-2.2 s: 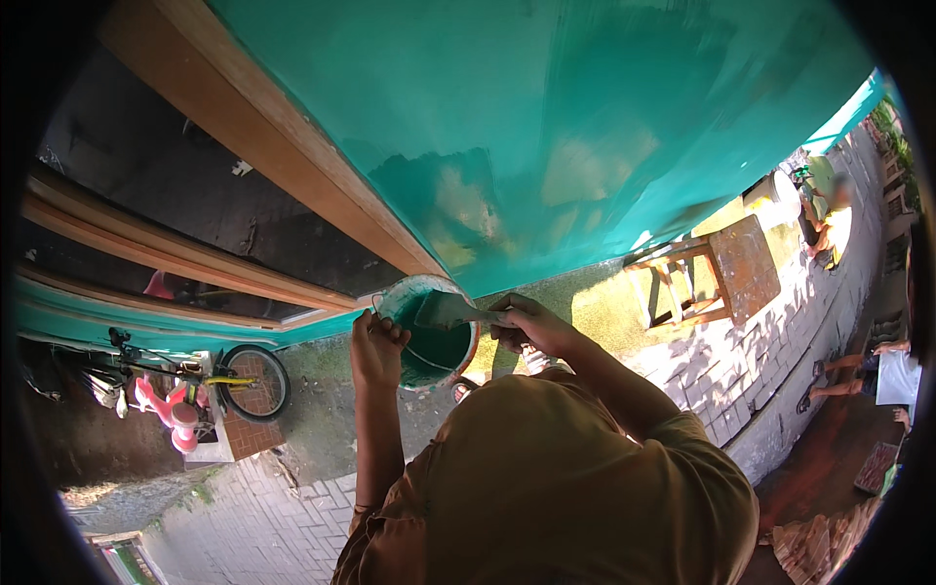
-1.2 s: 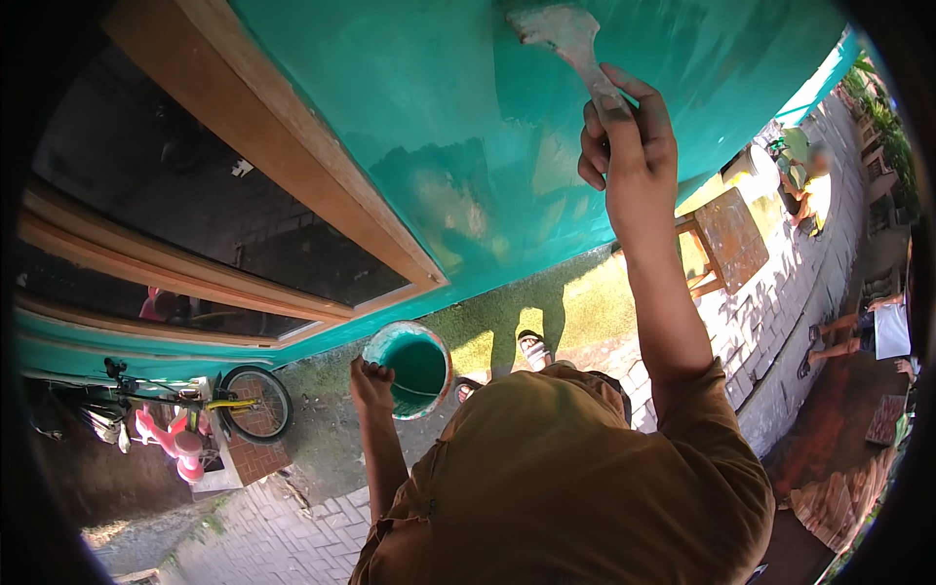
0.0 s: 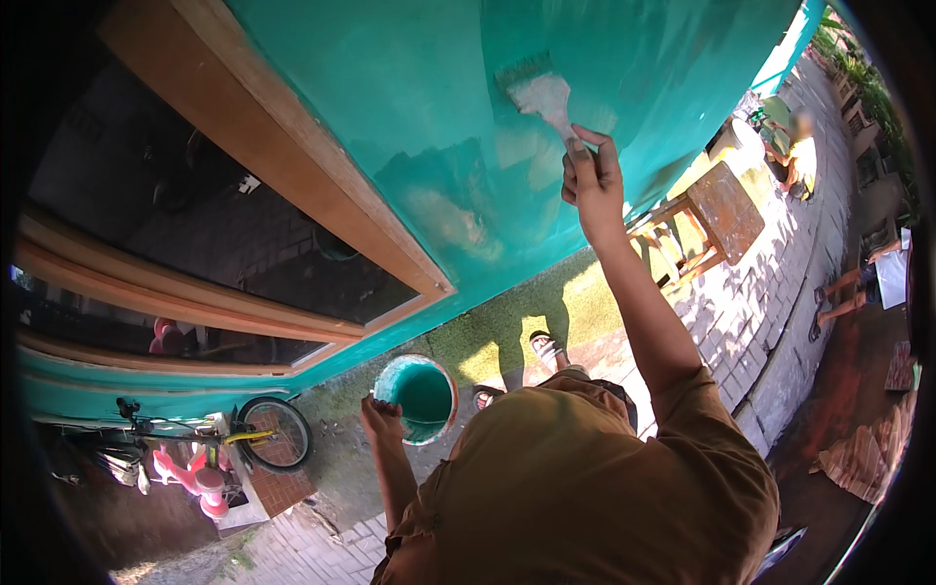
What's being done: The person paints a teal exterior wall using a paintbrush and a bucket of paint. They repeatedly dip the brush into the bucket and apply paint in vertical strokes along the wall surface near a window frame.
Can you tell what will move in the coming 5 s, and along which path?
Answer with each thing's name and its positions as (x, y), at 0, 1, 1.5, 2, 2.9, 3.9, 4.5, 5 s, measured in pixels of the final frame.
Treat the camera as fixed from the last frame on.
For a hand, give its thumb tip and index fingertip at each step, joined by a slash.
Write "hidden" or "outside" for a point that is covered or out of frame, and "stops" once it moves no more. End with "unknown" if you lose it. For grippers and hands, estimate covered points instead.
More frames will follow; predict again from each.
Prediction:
paint bucket: (414, 399) (389, 432) (382, 419) (374, 415) (377, 406) (376, 413) stops
paintbrush: (548, 104) (544, 135) (513, 132) (494, 101) (550, 104) outside (470, 145) (435, 80)
left hand: (366, 395)/(374, 404) (336, 442)/(343, 448) (334, 423)/(339, 429) (338, 413)/(341, 421) (348, 412)/(335, 404) (355, 415)/(344, 410) (351, 411)/(346, 413) (344, 413)/(345, 420)
right hand: (574, 147)/(570, 136) (571, 173)/(561, 165) (538, 161)/(527, 149) (521, 148)/(512, 135) (576, 156)/(559, 149) (590, 26)/(561, 13) (493, 177)/(490, 154) (463, 133)/(460, 115)

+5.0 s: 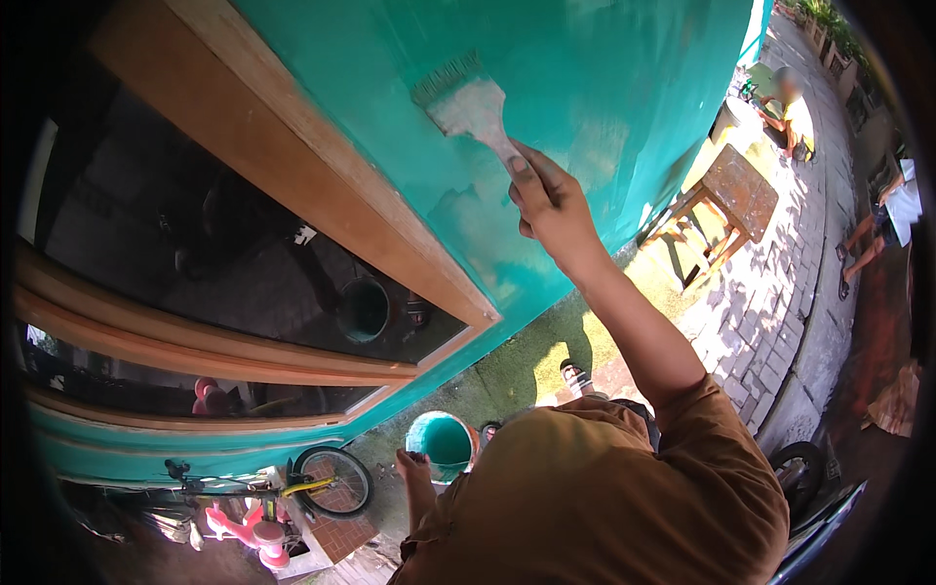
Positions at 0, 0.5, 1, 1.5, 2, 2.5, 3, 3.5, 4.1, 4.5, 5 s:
paintbrush: (481, 116) (511, 215) (409, 66) (511, 254) (413, 125) (398, 91) (441, 171) (394, 92) (409, 135) (442, 192) (495, 258)
right hand: (518, 164)/(508, 146) (537, 232)/(522, 238) (463, 116)/(450, 106) (522, 271)/(519, 285) (450, 164)/(441, 180) (430, 150)/(432, 99) (471, 228)/(473, 176) (438, 163)/(432, 101) (445, 202)/(445, 140) (472, 251)/(472, 199) (514, 291)/(515, 261)

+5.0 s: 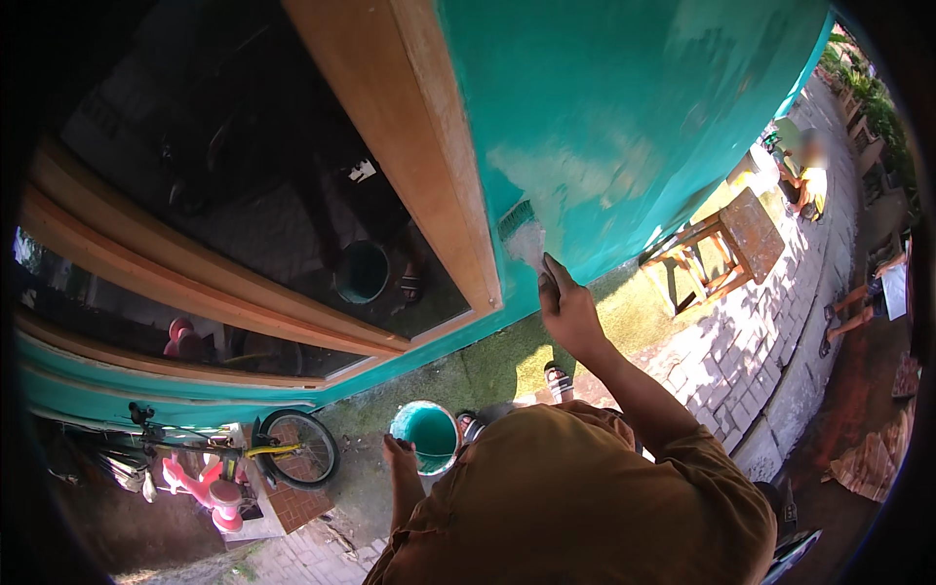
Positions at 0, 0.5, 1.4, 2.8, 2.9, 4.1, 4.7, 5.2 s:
paint bucket: (424, 436) (420, 442) (453, 460) (568, 468) (568, 464) (613, 300) (617, 287) (620, 289)
paintbrush: (529, 244) (573, 20) (613, 123) (604, 229) (604, 234) (620, 279) (601, 280) (605, 279)
left hand: (386, 433)/(391, 440) (385, 436)/(389, 443) (414, 472)/(422, 478) (538, 493)/(538, 488) (538, 490)/(539, 485) (584, 277)/(598, 285) (590, 262)/(598, 265) (592, 264)/(600, 266)
right hand: (543, 281)/(549, 251) (622, 79)/(581, 60) (647, 167)/(619, 178) (619, 246)/(613, 258) (618, 248)/(614, 261) (632, 267)/(634, 271) (595, 272)/(608, 275) (605, 266)/(613, 271)

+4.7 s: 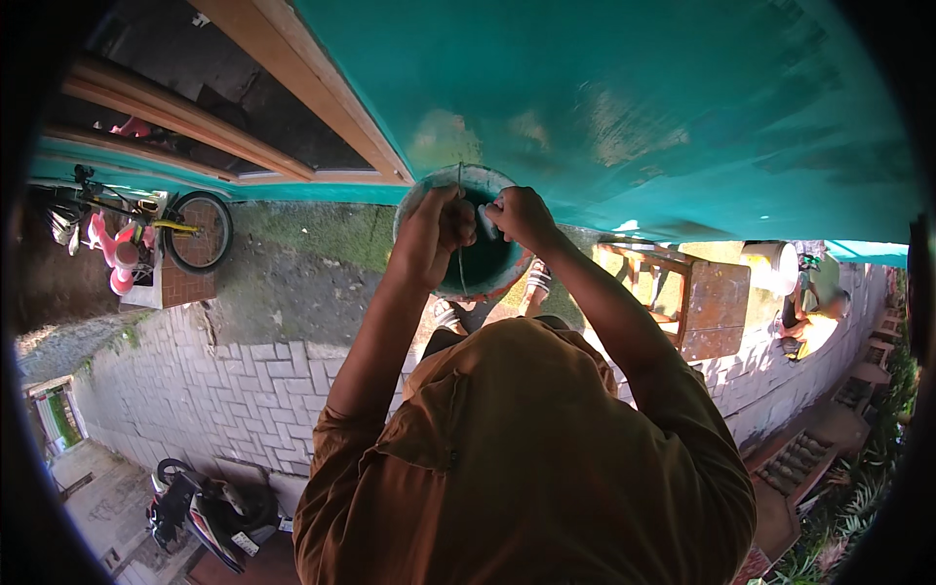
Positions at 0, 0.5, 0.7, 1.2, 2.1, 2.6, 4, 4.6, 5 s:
paint bucket: (464, 234) (464, 238) (461, 237) (466, 239) (466, 240) (447, 253) (442, 255) stops
paintbrush: (491, 219) (490, 220) (493, 222) (493, 234) (553, 219) (702, 199) (756, 177) (869, 159) (707, 188)
left hand: (449, 186)/(461, 196) (447, 189)/(460, 198) (444, 191)/(457, 199) (428, 196)/(437, 205) (428, 201)/(436, 211) (411, 213)/(417, 224) (400, 221)/(407, 232) stops
right hand: (490, 207)/(505, 221) (497, 208)/(508, 220) (508, 209)/(513, 221) (527, 235)/(520, 251) (579, 253)/(564, 262) (710, 240)/(691, 228) (759, 223)/(756, 239) (853, 216)/(843, 217) (712, 212)/(711, 224)

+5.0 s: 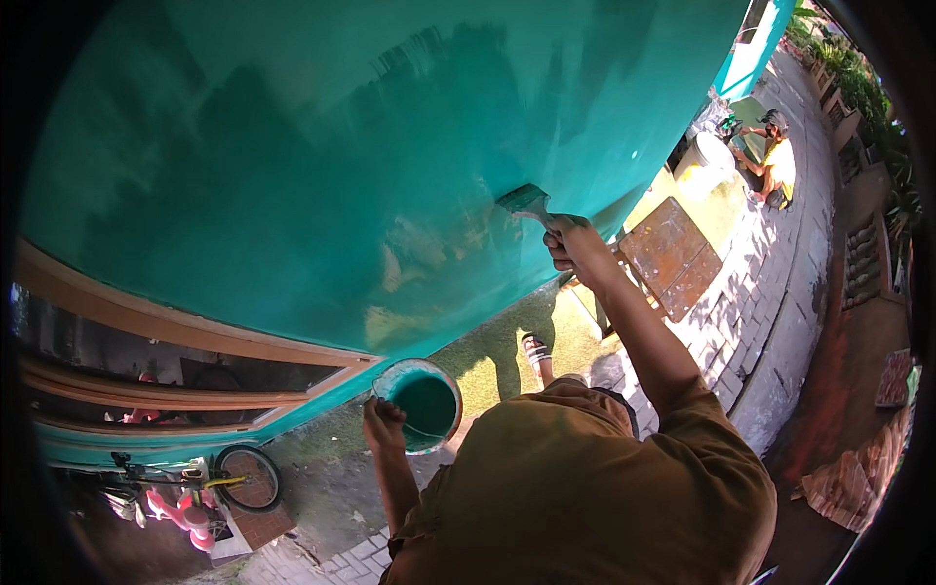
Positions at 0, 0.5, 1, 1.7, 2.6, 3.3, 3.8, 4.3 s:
paint bucket: (415, 405) (415, 409) (412, 436) (430, 416) (438, 421) (441, 410) (442, 413) (442, 422)
paintbrush: (534, 209) (533, 188) (543, 22) (585, 109) (644, 63) (564, 210) (550, 219) (538, 202)
left hand: (369, 397)/(378, 403) (373, 407)/(381, 414) (370, 433)/(381, 441) (377, 424)/(391, 429) (389, 425)/(400, 432) (393, 415)/(403, 423) (395, 416)/(406, 425) (397, 427)/(407, 436)
right hand: (554, 221)/(560, 230) (565, 219)/(566, 230) (599, 88)/(551, 69) (617, 140)/(614, 149) (670, 106)/(661, 116) (575, 220)/(571, 231) (565, 239)/(554, 242) (558, 221)/(547, 230)

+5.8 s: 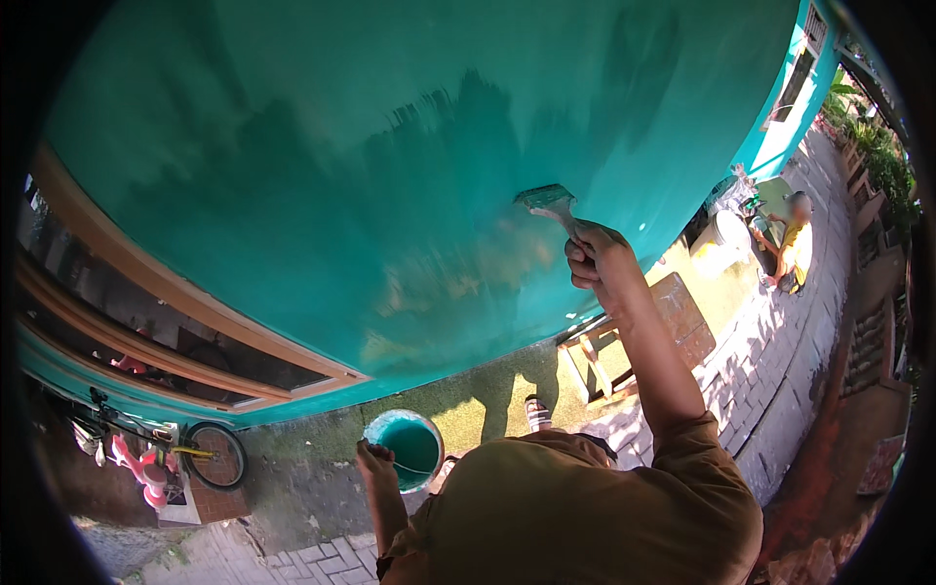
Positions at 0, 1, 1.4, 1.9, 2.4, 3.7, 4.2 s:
paint bucket: (402, 449) (408, 447) (402, 440) (410, 440) (411, 444) (397, 479) (404, 480)
paintbrush: (557, 209) (583, 197) outside (594, 224) (626, 127) (553, 311) (550, 324)
left hand: (363, 438)/(370, 448) (369, 433)/(375, 441) (362, 428)/(369, 438) (368, 428)/(373, 437) (370, 436)/(375, 447) (349, 482)/(355, 491) (358, 489)/(363, 497)
right hand: (584, 228)/(591, 245) (613, 217)/(618, 234) (677, 24)/(679, 56) (619, 235)/(618, 252) (642, 164)/(624, 180) (552, 317)/(554, 329) (563, 337)/(564, 338)

